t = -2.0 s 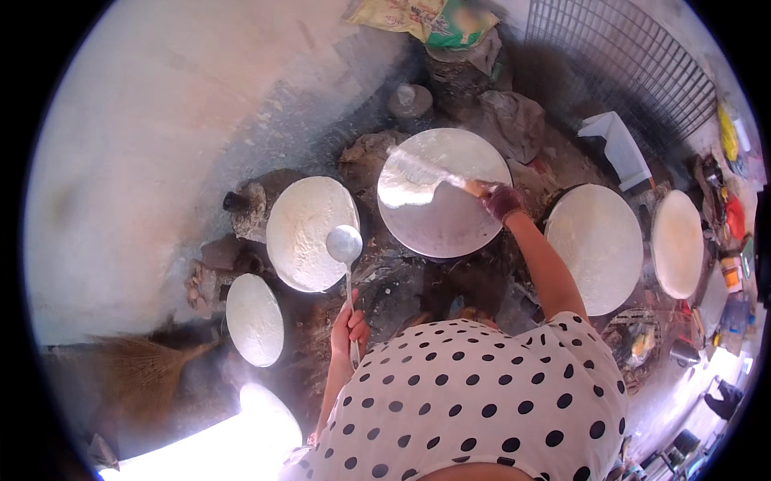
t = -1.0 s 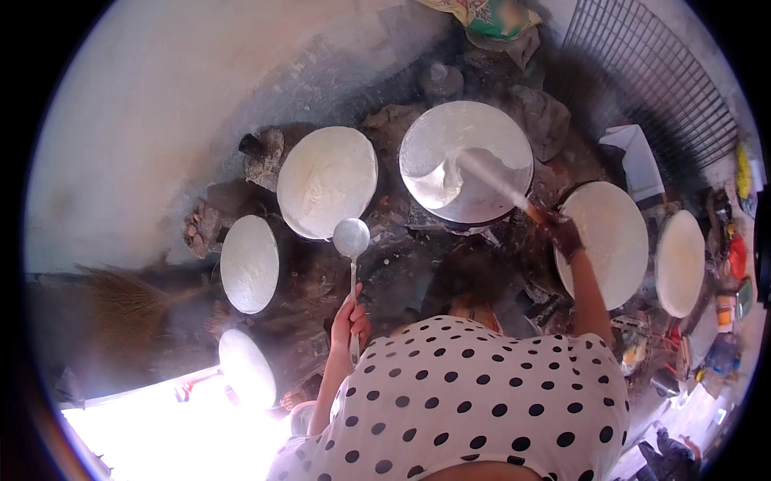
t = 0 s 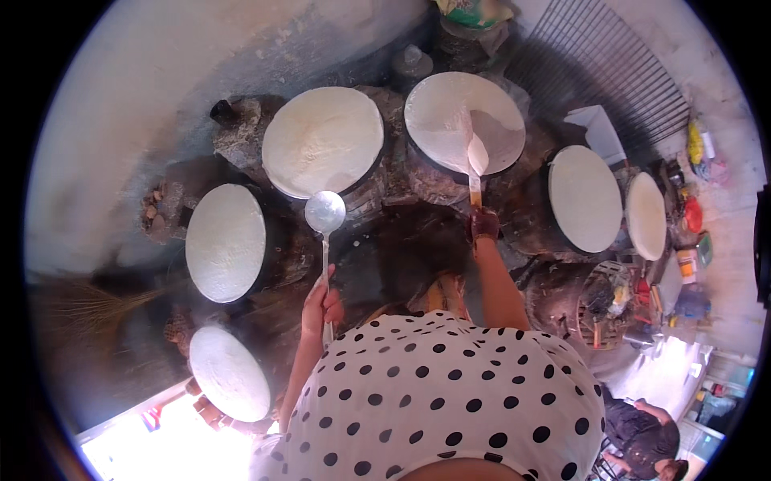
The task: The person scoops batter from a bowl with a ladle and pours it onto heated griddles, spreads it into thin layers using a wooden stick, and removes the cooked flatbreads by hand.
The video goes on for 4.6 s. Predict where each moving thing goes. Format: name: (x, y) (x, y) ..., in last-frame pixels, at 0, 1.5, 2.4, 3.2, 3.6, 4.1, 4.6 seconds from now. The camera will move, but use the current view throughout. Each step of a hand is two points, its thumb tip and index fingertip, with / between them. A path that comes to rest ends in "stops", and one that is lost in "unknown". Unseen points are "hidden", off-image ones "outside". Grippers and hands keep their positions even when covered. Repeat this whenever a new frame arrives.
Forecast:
metal ladle: (325, 243) (406, 187) (404, 201) (436, 161) (408, 152) (419, 134) (369, 194)
flat wooden spreading stick: (472, 171) (489, 146) (473, 152) (452, 159) (498, 181) (466, 168) (462, 187)
left hand: (323, 282)/(332, 269) (400, 230)/(409, 218) (398, 240)/(407, 230) (431, 162)/(439, 164) (403, 166)/(410, 164) (424, 142)/(428, 149) (358, 221)/(372, 210)
right hand: (472, 201)/(469, 210) (500, 169)/(498, 163) (492, 183)/(489, 178) (474, 200)/(472, 191) (488, 213)/(488, 205) (500, 214)/(500, 202) (479, 229)/(484, 220)

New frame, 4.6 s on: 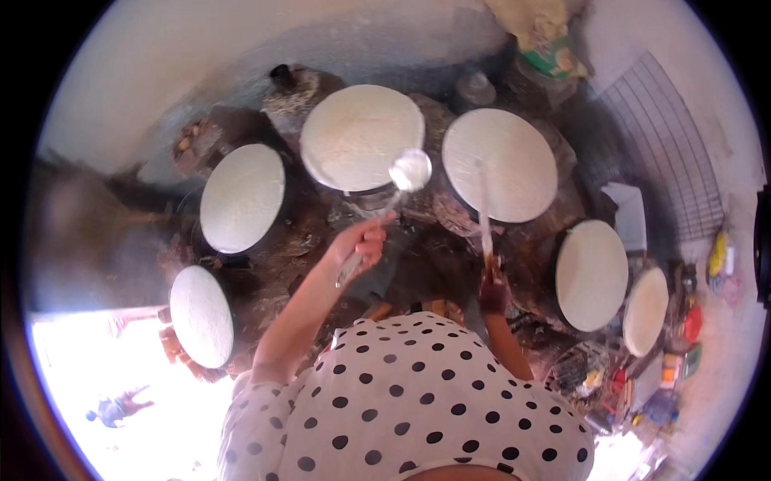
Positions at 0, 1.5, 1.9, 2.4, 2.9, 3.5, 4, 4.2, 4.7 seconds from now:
metal ladle: (394, 201) (269, 235) (386, 221) (527, 259) (528, 290) (325, 430) (310, 433) stops
flat wooden spreading stick: (485, 226) (413, 58) (713, 203) (650, 374) (628, 333) (349, 362) (319, 412) (328, 408) (330, 421)
thin round flatbread: (361, 137) (387, 108) (630, 149) (667, 315) (645, 312) stops
left hand: (374, 221)/(391, 216) (275, 281)/(280, 267) (359, 264)/(373, 250) (503, 285)/(515, 278) (509, 331)/(516, 316) (356, 448)/(347, 439) (315, 435)/(319, 432) (324, 441)/(326, 435) (325, 434)/(324, 429)
right hand: (485, 272)/(494, 265) (404, 102)/(415, 104) (677, 194)/(674, 203) (643, 353)/(638, 353) (613, 327)/(609, 328) (405, 370)/(398, 365) (329, 410)/(327, 403) (344, 407)/(337, 400) (350, 420)/(345, 418)

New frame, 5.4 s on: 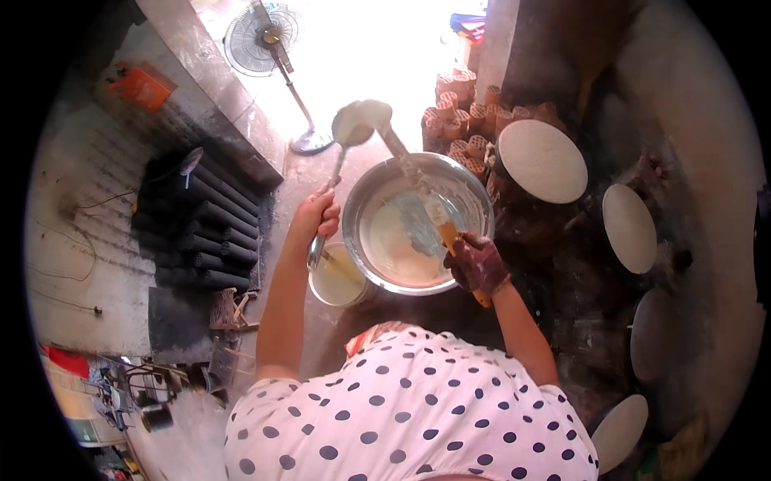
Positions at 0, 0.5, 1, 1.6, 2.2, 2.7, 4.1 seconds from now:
metal ladle: (341, 158) (502, 209) (648, 310) (666, 343) (682, 285) (650, 273) (635, 274)
flat wooden spreading stick: (424, 195) (520, 265) (601, 366) (646, 386) (647, 353) (657, 350) (660, 338)
left hand: (333, 191)/(343, 180) (479, 226)/(489, 223) (643, 307)/(645, 314) (657, 344)/(654, 344) (666, 290)/(668, 286) (637, 271)/(636, 273) (622, 279)/(624, 280)
right hand: (458, 244)/(450, 237) (516, 319)/(529, 305) (569, 404)/(580, 404) (617, 397)/(623, 399) (627, 354)/(626, 361) (643, 356)/(641, 357) (646, 359)/(647, 358)

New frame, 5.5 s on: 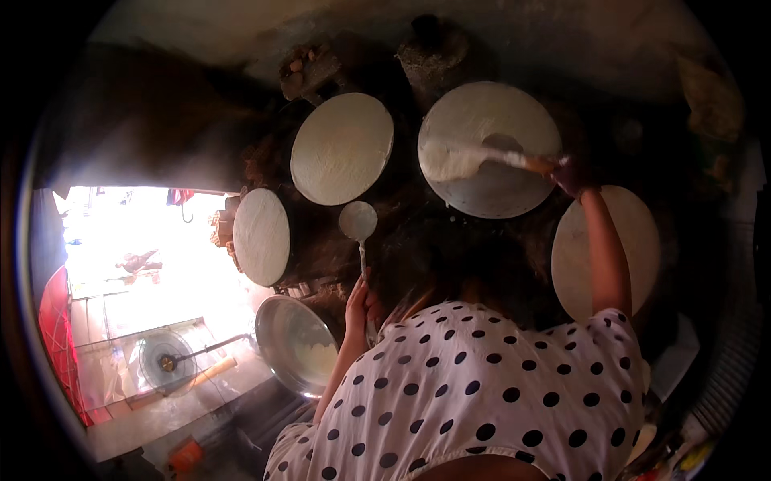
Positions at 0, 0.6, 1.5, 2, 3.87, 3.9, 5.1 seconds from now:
metal ladle: (361, 250) (349, 257) (337, 264) (355, 252) (418, 215) (419, 208) (360, 276)
flat wooden spreading stick: (506, 158) (435, 158) (516, 196) (527, 195) (511, 187) (507, 189) (518, 238)
left hand: (363, 282)/(369, 267) (349, 284)/(357, 271) (330, 297)/(339, 283) (349, 284)/(360, 270) (404, 237)/(411, 242) (408, 230)/(413, 236) (352, 289)/(359, 287)
right hand: (542, 174)/(535, 162) (456, 206)/(461, 213) (493, 226)/(492, 233) (523, 236)/(518, 244) (522, 230)/(527, 219) (523, 237)/(528, 225) (506, 252)/(516, 252)

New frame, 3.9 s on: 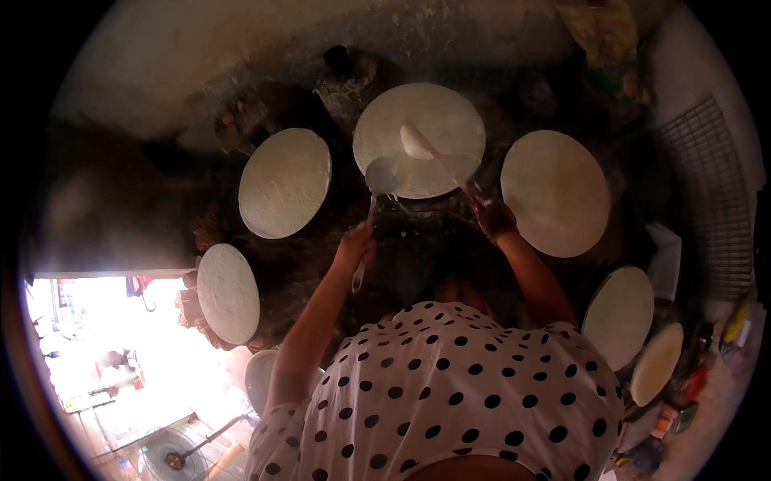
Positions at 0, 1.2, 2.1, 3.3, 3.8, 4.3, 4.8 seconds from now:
metal ladle: (373, 203) (336, 287) (442, 296) (495, 319) (435, 327) (421, 343) (418, 344)
flat wooden spreading stick: (446, 167) (471, 208) (503, 304) (594, 317) (510, 322) (526, 320) (529, 320)
left hand: (369, 226)/(375, 231) (333, 303)/(338, 299) (402, 341)/(420, 325) (470, 351)/(482, 338) (427, 376)/(427, 359) (420, 375)/(422, 368) (419, 377)/(420, 368)
right hand: (475, 203)/(476, 193) (465, 224)/(474, 224) (499, 339)/(506, 334) (564, 324)/(560, 325) (524, 350)/(527, 352) (534, 314)/(537, 314) (541, 313)/(542, 314)

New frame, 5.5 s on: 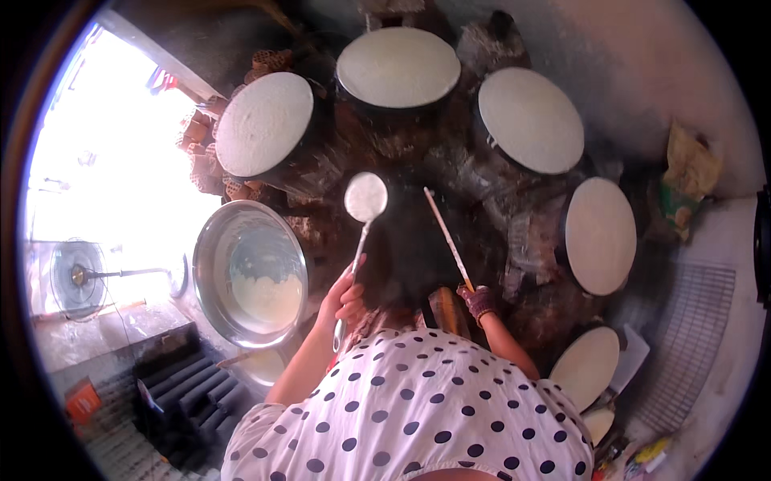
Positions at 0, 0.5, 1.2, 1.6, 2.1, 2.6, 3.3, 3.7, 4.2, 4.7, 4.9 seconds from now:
metal ladle: (364, 233) (307, 170) (307, 168) (313, 160) (324, 159) (412, 152) (563, 304) (564, 336) (354, 326) (250, 321) (258, 306)
flat wooden spreading stick: (449, 243) (357, 91) (332, 50) outside outside (723, 180) (557, 477) (537, 467) (508, 270) (265, 285) (244, 271)
thin round flatbread: (398, 66) (398, 66) (388, 54) (397, 51) (447, 21) (656, 132) (606, 449) (589, 444) (584, 437) hidden hidden
left hand: (348, 276)/(361, 262) (319, 212)/(319, 199) (316, 197)/(319, 189) (319, 188)/(323, 180) (328, 186)/(333, 180) (382, 179)/(397, 175) (538, 311)/(544, 309) (542, 344)/(546, 342) (362, 361)/(373, 347) (256, 321)/(257, 322) (263, 302)/(262, 303)
right hand: (461, 289)/(469, 295) (387, 123)/(401, 114) (363, 72)/(372, 73) (395, 36)/(406, 41) outside/(476, 2) (709, 164)/(702, 161) (573, 462)/(576, 457) (550, 446)/(551, 444) (509, 333)/(506, 330) (284, 284)/(283, 277) (252, 268)/(261, 265)

